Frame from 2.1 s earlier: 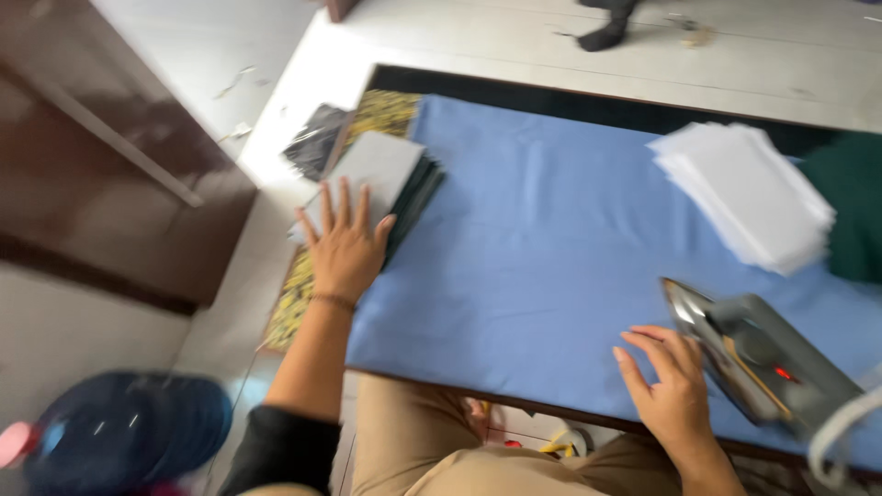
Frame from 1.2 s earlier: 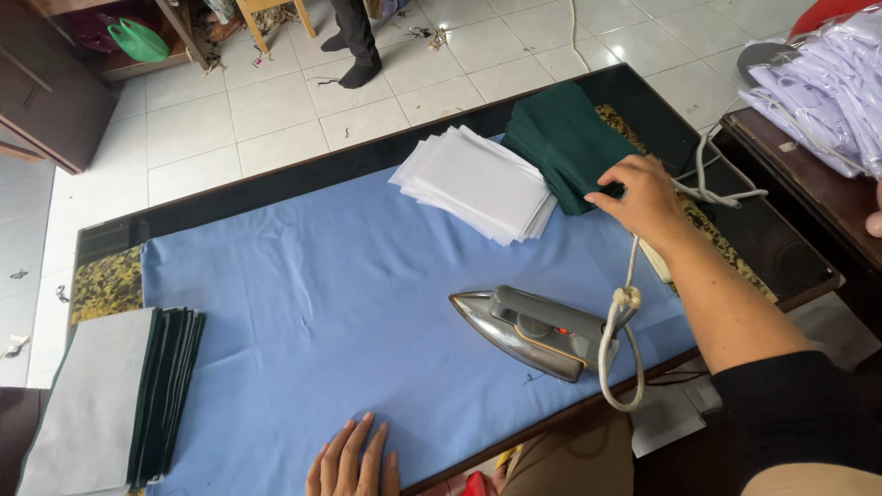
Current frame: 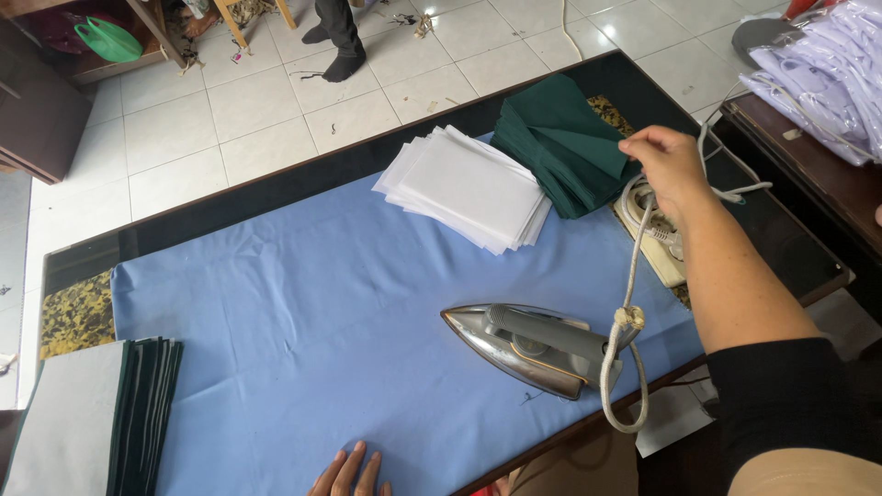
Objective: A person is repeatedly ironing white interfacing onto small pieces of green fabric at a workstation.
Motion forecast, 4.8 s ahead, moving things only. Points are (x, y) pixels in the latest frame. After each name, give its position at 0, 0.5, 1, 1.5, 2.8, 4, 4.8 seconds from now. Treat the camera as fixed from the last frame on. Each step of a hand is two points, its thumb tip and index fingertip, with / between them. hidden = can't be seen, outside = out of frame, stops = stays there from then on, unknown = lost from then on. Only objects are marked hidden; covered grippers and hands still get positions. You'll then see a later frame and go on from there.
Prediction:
green fabric piece: (568, 124) (567, 247) (500, 493) (351, 371) (378, 416) (375, 424) (375, 424)
left hand: (381, 478)/(376, 454) (386, 451)/(381, 430) outside/(444, 484) (288, 428)/(298, 427) outside outside/(308, 485) outside/(307, 486)
right hand: (622, 146)/(622, 149) (542, 211)/(537, 206) (508, 363)/(487, 379) (444, 357)/(423, 359) (461, 420)/(452, 424) (516, 220)/(531, 209) (527, 187)/(524, 192)

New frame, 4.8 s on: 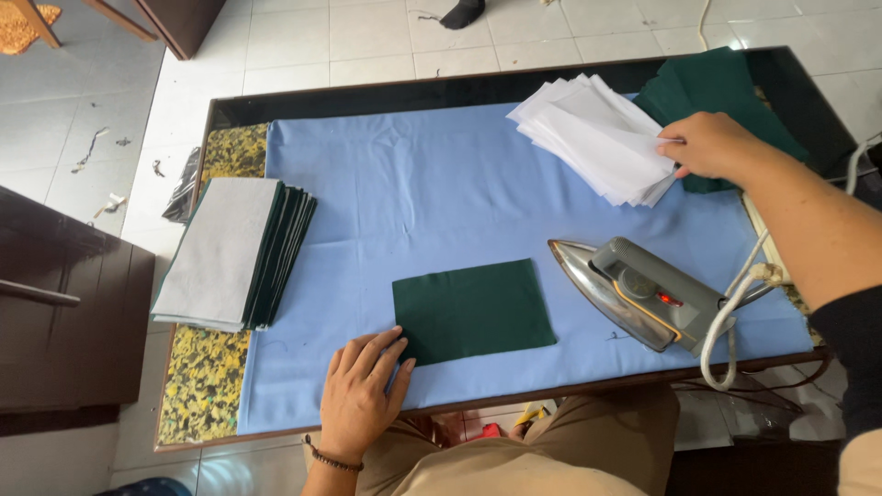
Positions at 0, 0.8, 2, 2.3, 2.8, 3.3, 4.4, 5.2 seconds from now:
grey electric iron: (642, 293) (642, 293) (642, 293) (627, 296) (535, 295) (512, 294) (434, 331) (427, 303)
white interfacing sheet: (606, 135) (467, 304) (464, 316) (444, 333) stops
left hand: (411, 360)/(405, 341) (407, 323)/(389, 297) (406, 350)/(405, 337) (405, 349)/(409, 336) (405, 351)/(407, 337) (407, 349)/(404, 339) (350, 378)/(312, 369) (401, 354)/(395, 354)
right hand: (664, 146)/(655, 153) (536, 326)/(512, 319) (557, 323)/(528, 312) (595, 269)/(622, 243) (497, 269)/(515, 246) (478, 279)/(503, 261) (403, 339)/(434, 318) (393, 290)/(422, 278)

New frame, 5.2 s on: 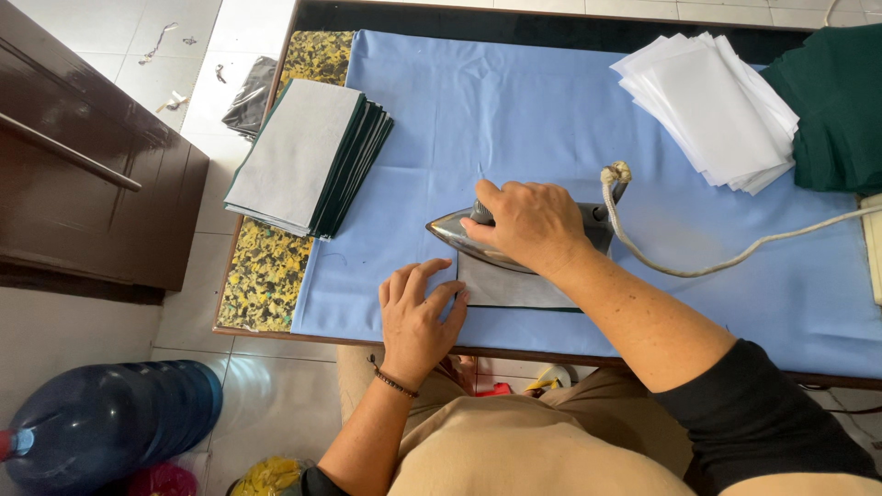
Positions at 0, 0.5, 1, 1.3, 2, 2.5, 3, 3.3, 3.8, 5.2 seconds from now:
grey electric iron: (518, 237) (518, 236) (529, 230) (552, 234) (561, 240) (581, 247) (601, 250) (611, 253) stops
left hand: (463, 289)/(459, 287) (462, 288)/(460, 288) (462, 287)/(460, 287) (465, 286)/(460, 286) (467, 254)/(463, 228) stops
right hand: (467, 224)/(500, 217) (465, 224)/(501, 217) (474, 213)/(510, 205) (500, 213)/(534, 205) (509, 209)/(543, 207) (536, 216)/(551, 199) (557, 215)/(579, 205) (571, 216)/(593, 209) stops

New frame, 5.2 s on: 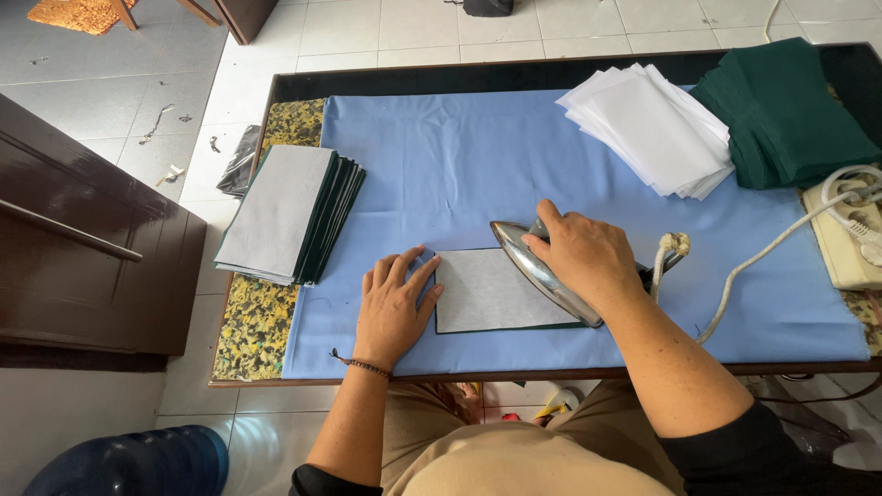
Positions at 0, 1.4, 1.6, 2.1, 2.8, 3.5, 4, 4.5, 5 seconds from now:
grey electric iron: (571, 270) (571, 270) (571, 271) (570, 270) (572, 281) (514, 298) (503, 309) (502, 308) (509, 320)
left hand: (439, 285)/(436, 260) (440, 285)/(437, 261) (440, 285)/(437, 260) (439, 286)/(436, 261) (437, 283)/(432, 256) (369, 267)/(360, 245) (371, 265)/(368, 247) stops
right hand: (527, 241)/(550, 233) (528, 241)/(551, 232) (528, 242)/(551, 232) (528, 242)/(552, 233) (525, 263)/(552, 253) (472, 302)/(489, 288) (458, 319)/(475, 305) (458, 329)/(474, 308) (468, 346)/(485, 326)

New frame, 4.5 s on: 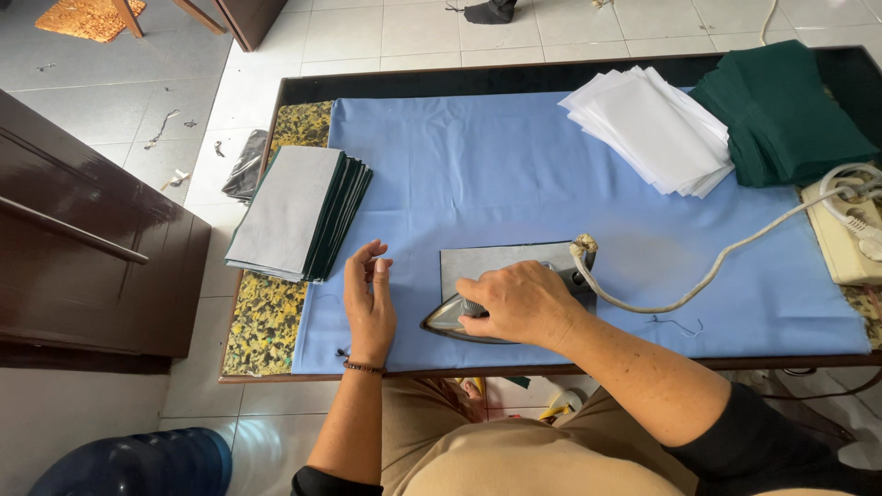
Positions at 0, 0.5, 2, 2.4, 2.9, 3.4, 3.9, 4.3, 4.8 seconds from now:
grey electric iron: (509, 303) (515, 316) (525, 275) (572, 274) (575, 296) (661, 266) stops
green fabric piece: (797, 110) (797, 110) (797, 110) (797, 110) (797, 110) (797, 110) (786, 104) (786, 105) (780, 131)
left hand: (378, 262)/(378, 245) (382, 261)/(381, 246) (458, 304)/(431, 246) (457, 301)/(450, 271) (451, 294)/(448, 271) (453, 301)/(454, 276) (445, 321)/(449, 306) (445, 320)/(450, 307) (486, 298)/(489, 279)
right hand: (465, 323)/(481, 303) (476, 340)/(492, 320) (474, 253)/(500, 247) (526, 252)/(558, 244) (539, 305)/(555, 284) (646, 224)/(649, 190) (793, 149)/(792, 158) (791, 151)/(803, 140) (768, 104)/(774, 111)

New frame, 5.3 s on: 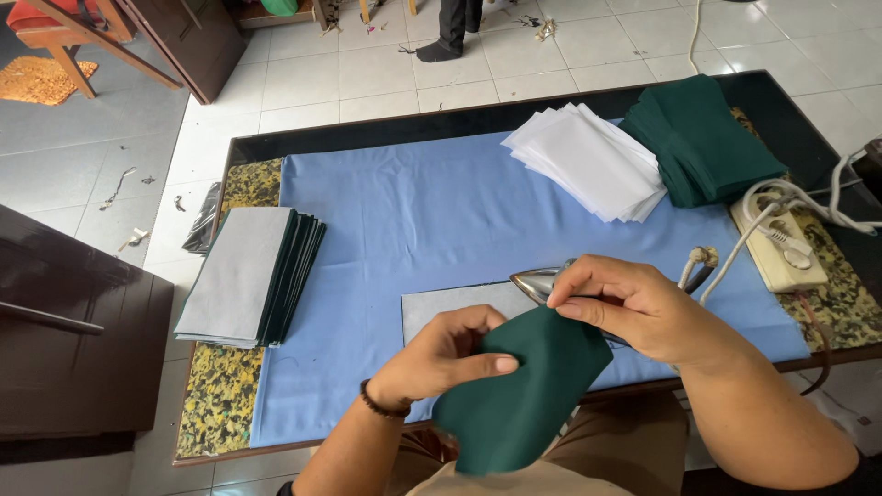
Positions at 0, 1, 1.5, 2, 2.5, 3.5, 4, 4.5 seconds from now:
grey electric iron: (586, 293) (586, 293) (586, 293) (658, 296) (648, 298) stops
green fabric piece: (521, 389) (478, 337) (473, 330) (473, 332) (462, 329) (451, 356) stops
white interfacing sheet: (590, 160) (590, 160) (590, 160) (590, 160) (590, 160) (583, 156) (477, 275) (478, 311)
left hand: (512, 366)/(510, 352) (422, 316)/(413, 318) (414, 313)/(405, 305) (403, 309)/(399, 305) (397, 303)/(394, 299) (395, 337)/(387, 323) (411, 288)/(415, 274) (414, 320)/(385, 288)
right hand: (568, 308)/(552, 307) (527, 301)/(524, 303) (556, 285)/(548, 267) (579, 262)/(577, 260) (530, 288)/(533, 284) (592, 170)/(590, 184) (492, 317)/(483, 311) (540, 313)/(526, 319)

